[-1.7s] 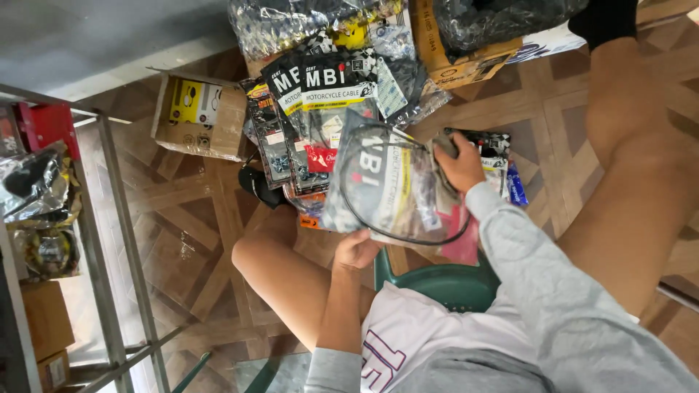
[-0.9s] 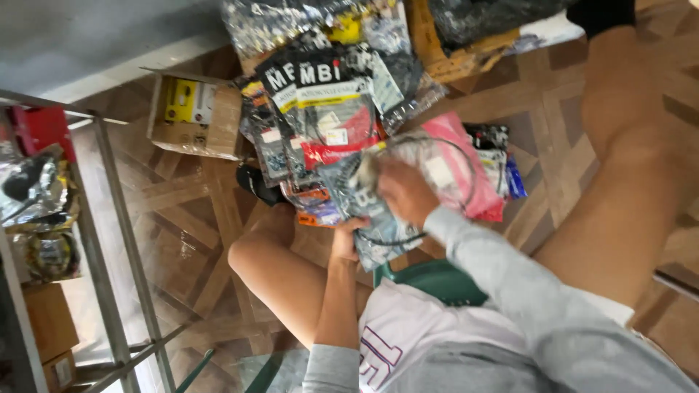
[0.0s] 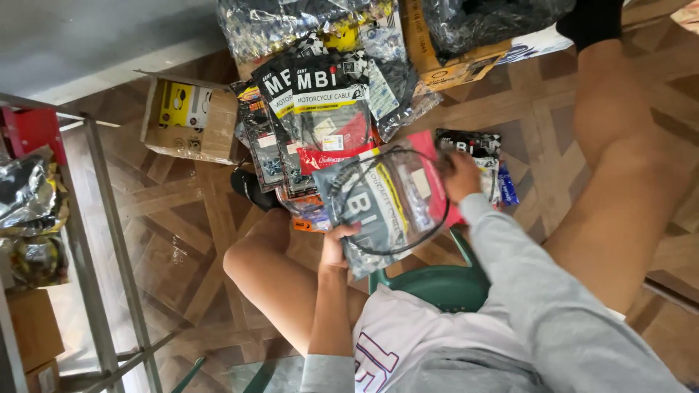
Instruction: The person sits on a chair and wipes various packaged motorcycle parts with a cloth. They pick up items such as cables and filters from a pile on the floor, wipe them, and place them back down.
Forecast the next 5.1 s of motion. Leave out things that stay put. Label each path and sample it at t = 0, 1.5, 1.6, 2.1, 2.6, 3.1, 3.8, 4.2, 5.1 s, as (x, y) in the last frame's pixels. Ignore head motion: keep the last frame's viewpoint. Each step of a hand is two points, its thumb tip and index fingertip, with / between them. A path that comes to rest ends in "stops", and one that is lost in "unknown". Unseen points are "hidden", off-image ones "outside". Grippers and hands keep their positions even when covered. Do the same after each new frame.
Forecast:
gray-beige wiping cloth: (443, 165) (358, 192) (374, 178) (377, 191) (455, 183) (428, 237) (441, 255) hidden hidden
MBI motorcycle cable packet: (391, 203) (420, 207) (412, 206) (373, 193) (381, 194) (331, 126) (329, 111) stops
MBI motorcycle cable packet: (478, 164) (478, 164) (478, 164) (478, 164) (478, 164) (478, 164) (478, 164) (478, 164) (461, 195)
left hand: (354, 229)/(355, 216) (379, 235)/(379, 217) (379, 240)/(378, 220) (359, 220)/(351, 203) (345, 238)/(337, 216) (319, 194)/(309, 186) (331, 215)/(305, 195) (338, 225)/(320, 202) (342, 223)/(337, 207)
right hand: (439, 171)/(443, 161) (357, 214)/(351, 192) (371, 200)/(371, 179) (381, 223)/(378, 202) (439, 194)/(444, 188) (415, 230)/(413, 221) (433, 251)/(437, 236) (427, 240)/(437, 235) (431, 247)/(425, 238)

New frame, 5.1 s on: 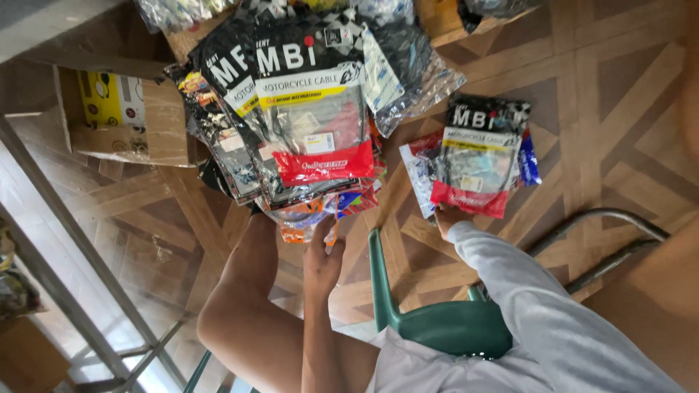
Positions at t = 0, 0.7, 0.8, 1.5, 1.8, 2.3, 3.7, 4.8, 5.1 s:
gray-beige wiping cloth: hidden (484, 238) (473, 229) (453, 204) (448, 169) (455, 208) (399, 169) (366, 268) (474, 141)
MBI motorcycle cable packet: (478, 156) (393, 203) (400, 200) (415, 191) (414, 191) (421, 207) (412, 221) (406, 255) (438, 256)
left hand: (341, 239)/(332, 214) (360, 194)/(355, 192) (362, 195)/(357, 191) (361, 234)/(355, 218) (354, 237)/(351, 222) (360, 233)/(355, 216) (394, 267)/(389, 219) (384, 318)/(388, 271) (415, 339)/(426, 298)
right hand: (443, 219)/(435, 208) (459, 241)/(448, 203) (453, 221)/(449, 187) (439, 192)/(450, 189) (432, 170)/(448, 156) (438, 190)/(446, 191) (399, 190)/(409, 148) (363, 303)/(353, 252) (455, 156)/(441, 134)

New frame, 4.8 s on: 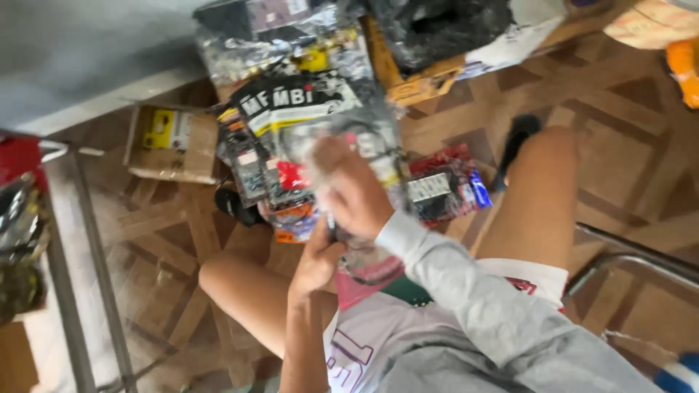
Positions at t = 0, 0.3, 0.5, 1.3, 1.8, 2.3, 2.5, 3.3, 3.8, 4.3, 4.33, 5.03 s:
gray-beige wiping cloth: (323, 162) (397, 131) (407, 142) (372, 146) (315, 196) (414, 167) (425, 155) (320, 210) (320, 212) (352, 156) (366, 140) (482, 213)
MBI motorcycle cable packet: (360, 207) (380, 206) (374, 205) (368, 207) (368, 191) (328, 204) (339, 187) (366, 213) (378, 216) (353, 228) (348, 233) (341, 233)
left hand: (344, 250)/(345, 207) (364, 261)/(368, 220) (362, 249)/(362, 219) (332, 248)/(330, 231) (350, 238)/(344, 221) (311, 252)/(296, 233) (297, 222)/(260, 209) (324, 248)/(331, 213) (332, 251)/(340, 237) (312, 257)/(320, 251) (308, 262)/(317, 256) (242, 318)/(240, 302)
right hand: (322, 188)/(317, 149) (382, 132)/(382, 135) (385, 137)/(390, 133) (365, 149)/(365, 154) (327, 209)/(327, 196) (390, 155)/(392, 154) (401, 168)/(409, 148) (324, 236)/(310, 203) (316, 226)/(311, 194) (339, 171)/(344, 146) (356, 156)/(359, 144) (338, 177)/(338, 188)

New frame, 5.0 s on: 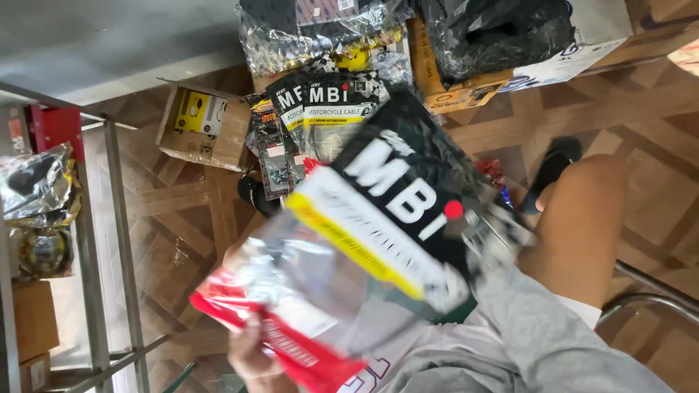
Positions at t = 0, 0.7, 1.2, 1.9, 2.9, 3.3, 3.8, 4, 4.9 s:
gray-beige wiping cloth: (505, 231) (415, 233) (430, 262) (434, 215) (399, 229) (385, 235) (357, 235) (422, 178) (440, 150)
MBI motorcycle cable packet: (358, 242) (317, 128) (327, 124) stops
black and green air filter in clear bag: (466, 206) (466, 206) (466, 206) (406, 119) (338, 116) (278, 139) (318, 223) (351, 248) (398, 262)
left hand: (254, 321)/(253, 304) (285, 192)/(289, 192) (358, 229)/(356, 224) (357, 241)/(359, 229) (362, 228)/(364, 230) (353, 207)/(344, 206) (384, 241)/(383, 235) (402, 241)/(392, 225) (403, 240)/(392, 224)
right hand: (357, 183)/(356, 194) (403, 231)/(411, 225) (422, 256)/(431, 248) (445, 218)/(439, 206) (409, 231)/(405, 218) (383, 243)/(384, 223) (370, 231)/(358, 224) (426, 177)/(420, 160) (433, 155)/(439, 154)

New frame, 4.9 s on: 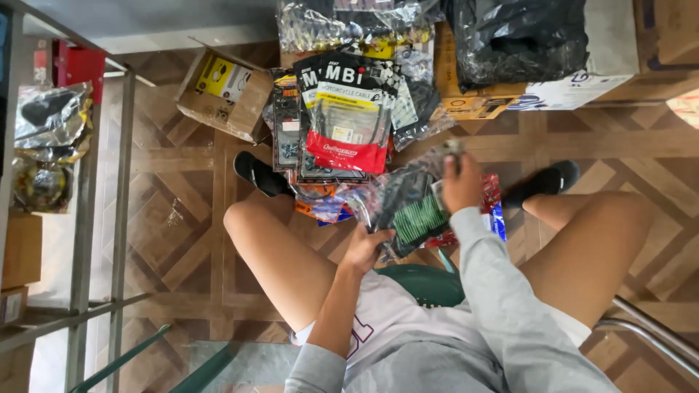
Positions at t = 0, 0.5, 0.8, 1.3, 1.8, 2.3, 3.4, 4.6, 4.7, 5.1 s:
gray-beige wiping cloth: (451, 158) (405, 183) (450, 164) (371, 209) (486, 193) (379, 216) (408, 179) (372, 210) (373, 215) (374, 216)
black and green air filter in clear bag: (408, 207) (418, 208) (413, 215) (423, 204) (411, 214) (345, 215) (374, 215) (364, 221) (365, 225) (369, 228)
left hand: (399, 235)/(391, 217) (401, 237)/(394, 221) (399, 242)/(394, 223) (385, 238)/(383, 226) (379, 240)/(373, 228) (378, 207)/(356, 203) (340, 204)/(372, 200) (362, 253)/(356, 235) (363, 258)/(357, 239) (363, 261)/(357, 240)
right hand: (444, 162)/(450, 162) (392, 199)/(392, 178) (440, 167)/(445, 155) (366, 218)/(373, 217) (482, 176)/(481, 180) (376, 205)/(377, 191) (397, 187)/(411, 184) (363, 224)/(362, 199) (361, 229)/(363, 203) (364, 229)/(367, 205)

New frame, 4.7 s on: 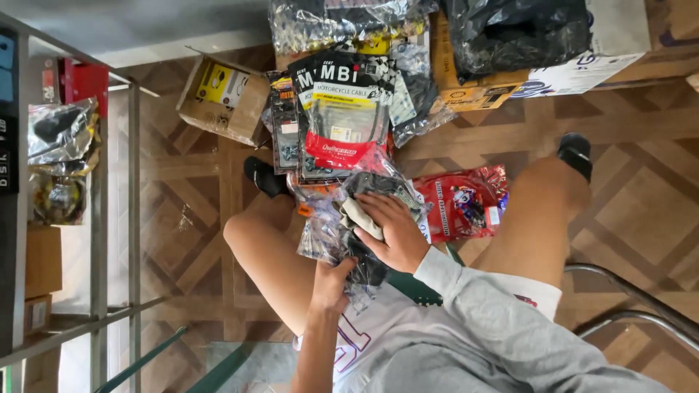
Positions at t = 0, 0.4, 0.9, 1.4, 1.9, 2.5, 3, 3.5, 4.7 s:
gray-beige wiping cloth: (363, 216) (365, 217) (352, 224) (331, 235) (325, 254) (347, 200) (364, 168) (383, 160) (350, 221)
black and green air filter in clear bag: (356, 227) (361, 229) (350, 230) (331, 241) (336, 240) (345, 243) (349, 230) (353, 228) (345, 216)
left hand: (358, 260)/(351, 241) (358, 262)/(352, 241) (351, 265)/(345, 243) (346, 278)/(333, 255) (348, 284)/(341, 261) (361, 282)/(353, 255) (350, 269)/(342, 243) (361, 263)/(350, 240) (367, 252)/(354, 230)
right hand: (352, 231)/(353, 205) (356, 231)/(357, 206) (344, 239)/(342, 212) (325, 249)/(316, 223) (327, 265)/(309, 239) (351, 216)/(342, 190) (359, 189)/(355, 161) (367, 181)/(373, 143) (360, 235)/(344, 197)

